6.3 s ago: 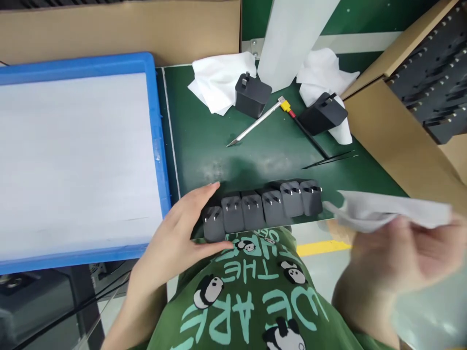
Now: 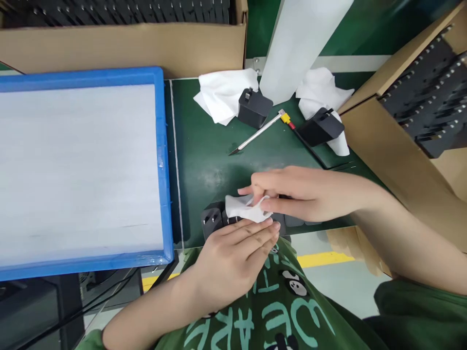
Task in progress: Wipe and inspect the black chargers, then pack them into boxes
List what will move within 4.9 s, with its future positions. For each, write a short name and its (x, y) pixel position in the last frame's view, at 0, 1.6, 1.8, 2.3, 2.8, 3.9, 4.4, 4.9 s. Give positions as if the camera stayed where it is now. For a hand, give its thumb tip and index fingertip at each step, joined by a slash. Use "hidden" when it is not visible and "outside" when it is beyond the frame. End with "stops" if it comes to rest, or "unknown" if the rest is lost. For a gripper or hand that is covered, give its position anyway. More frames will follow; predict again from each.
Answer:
white wiping cloth: (247, 208) (238, 170) stops
black tweezers: (336, 166) hidden (277, 263) (279, 260) (273, 256) (269, 260) (280, 253) (267, 263)
black charger: (212, 221) (215, 234) (214, 235) (214, 234) (214, 235) (213, 236) (208, 236) (205, 234)
pair of black chargers: (237, 220) (247, 221) stops
left hand: (269, 246)/(280, 234) (215, 246)/(213, 208) (215, 245)/(213, 208) (215, 244)/(213, 207) (215, 245)/(212, 207) (214, 245)/(212, 208) (219, 244)/(203, 209) (210, 246)/(204, 206)

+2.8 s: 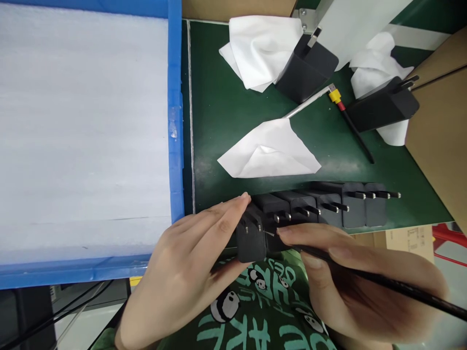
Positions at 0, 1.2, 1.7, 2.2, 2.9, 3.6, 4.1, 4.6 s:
black tweezers: (369, 276) (371, 285) (383, 273) (372, 291) (361, 302) (364, 300) (362, 300) outside
black charger: (252, 236) (251, 237) (243, 237) (239, 235) stops
left hand: (249, 250)/(250, 197) (249, 250)/(252, 199) (255, 248)/(237, 199) (239, 249)/(245, 195) (220, 243)/(246, 201) (220, 241)/(245, 201) (219, 241)/(244, 200) (240, 246)/(245, 207)
right hand: (308, 262)/(339, 247) (304, 272)/(341, 254) (347, 260)/(398, 256) (326, 277)/(384, 281) (294, 272)/(323, 274) (296, 272)/(330, 277) (293, 271)/(322, 272) (448, 223)/outside

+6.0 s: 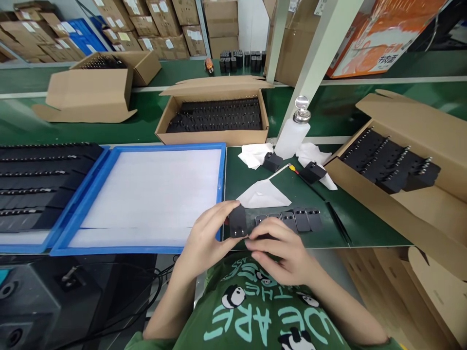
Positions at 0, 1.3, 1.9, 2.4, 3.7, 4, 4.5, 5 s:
black charger: (238, 222) (248, 234) (231, 231) (241, 230) (252, 231) (254, 231) (255, 230) (261, 229)
pair of black chargers: (266, 220) (266, 220) (266, 220) (266, 220) (269, 224) (270, 226) (268, 227) (278, 222)
left hand: (240, 231)/(240, 205) (251, 246)/(254, 216) (228, 241)/(244, 220) (249, 243)/(240, 206) (258, 237)/(260, 208) (268, 239)/(270, 212) (267, 238)/(269, 211) (272, 237)/(270, 209)
right hand: (259, 248)/(251, 240) (261, 238)/(268, 237) (329, 224)/(321, 203) (308, 238)/(310, 203) (270, 262)/(276, 264) (297, 244)/(295, 240) (292, 267)/(282, 263) (309, 250)/(303, 242)

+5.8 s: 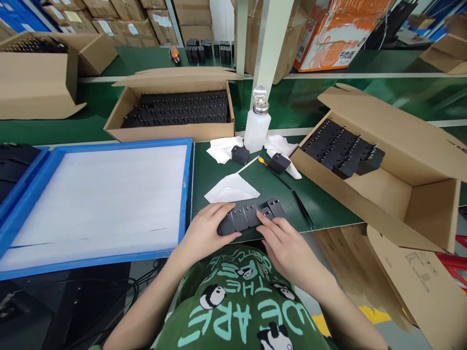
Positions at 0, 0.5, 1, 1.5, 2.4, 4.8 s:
black charger: (227, 224) (230, 222) (220, 235) (205, 257) (203, 247) hidden
pair of black chargers: (246, 216) (246, 215) (231, 215) (200, 220) (199, 213) hidden
bunch of three black chargers: (271, 211) (273, 208) (258, 210) (286, 216) (285, 218) (466, 246)
left hand: (237, 231)/(235, 206) (246, 236)/(238, 204) (240, 225)/(227, 204) (169, 204)/(217, 209) (179, 200)/(217, 200) unknown
right hand: (268, 236)/(258, 231) (263, 232)/(261, 196) (257, 228)/(253, 201) (288, 192)/(269, 189) (283, 235)/(276, 198) outside

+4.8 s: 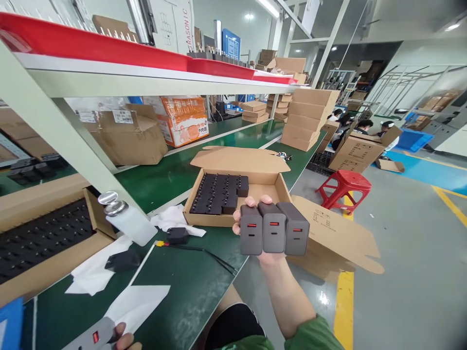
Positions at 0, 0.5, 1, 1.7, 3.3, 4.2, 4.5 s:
bunch of three black chargers: (274, 229) (258, 234) (231, 248) (218, 257) (241, 197) (213, 218) (213, 218)
right hand: (281, 210)/(257, 195) (281, 220)/(253, 209) (259, 230)/(230, 218) (221, 252)/(211, 247) (240, 198)/(240, 191) (186, 340)/(182, 293) outside

